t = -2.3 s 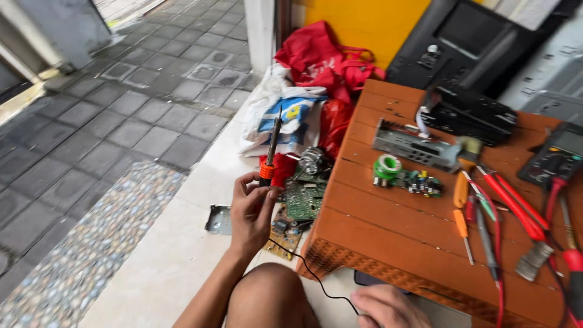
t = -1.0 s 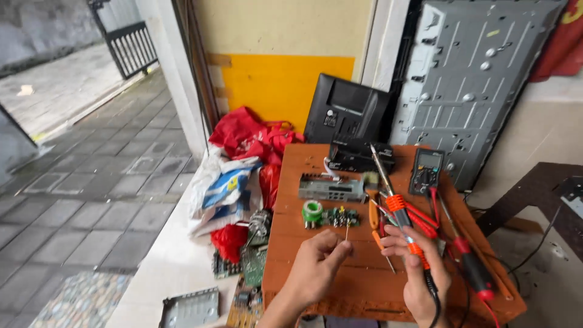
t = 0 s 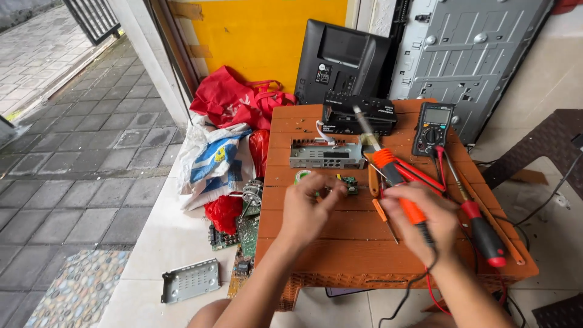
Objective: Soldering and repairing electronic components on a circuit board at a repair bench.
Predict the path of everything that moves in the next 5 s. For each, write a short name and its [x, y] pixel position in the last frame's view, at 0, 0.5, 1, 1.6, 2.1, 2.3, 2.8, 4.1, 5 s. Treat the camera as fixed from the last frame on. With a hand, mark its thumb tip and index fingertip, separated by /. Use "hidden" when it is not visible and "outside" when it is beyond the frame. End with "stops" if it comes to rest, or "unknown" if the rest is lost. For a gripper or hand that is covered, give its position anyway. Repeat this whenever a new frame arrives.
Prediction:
orange and black soldering iron: [385, 161] [422, 187] [417, 215] [444, 190] [449, 163] [425, 171] [412, 178] stops
left hand: [342, 191]/[344, 190] [322, 196]/[323, 189] stops
right hand: [386, 199]/[386, 192] [444, 206]/[441, 190] [442, 225]/[435, 218] [478, 194]/[469, 194] [480, 153]/[463, 156] [449, 160]/[436, 162] [433, 169]/[422, 169] [430, 174]/[419, 173] [430, 174]/[419, 174]

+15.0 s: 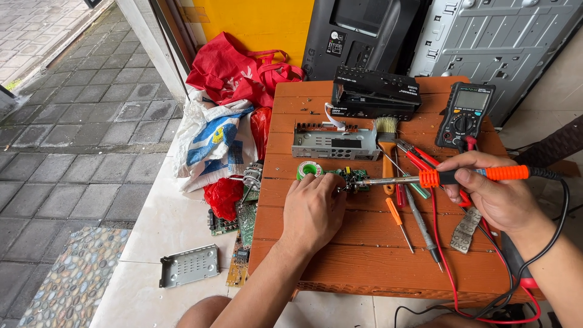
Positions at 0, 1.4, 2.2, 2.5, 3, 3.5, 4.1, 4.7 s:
left hand: [340, 195]/[339, 185] [340, 192]/[339, 183] [342, 195]/[340, 185] [342, 194]/[339, 185] [340, 193]/[340, 182] [337, 189]/[338, 177] [334, 186]/[334, 174] [333, 187]/[335, 173]

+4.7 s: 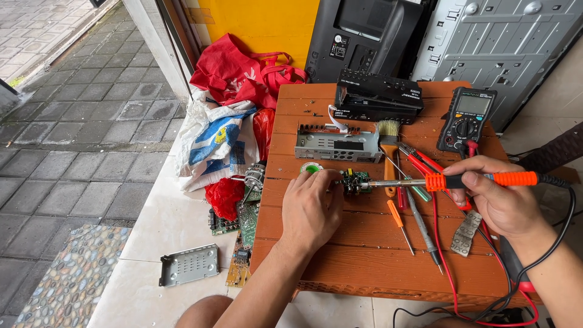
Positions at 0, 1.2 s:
orange and black soldering iron: [438, 182] [193, 273]
left hand: [336, 189]/[337, 176] [229, 309]/[230, 314]
right hand: [467, 178]/[451, 173] [205, 308]/[187, 287]

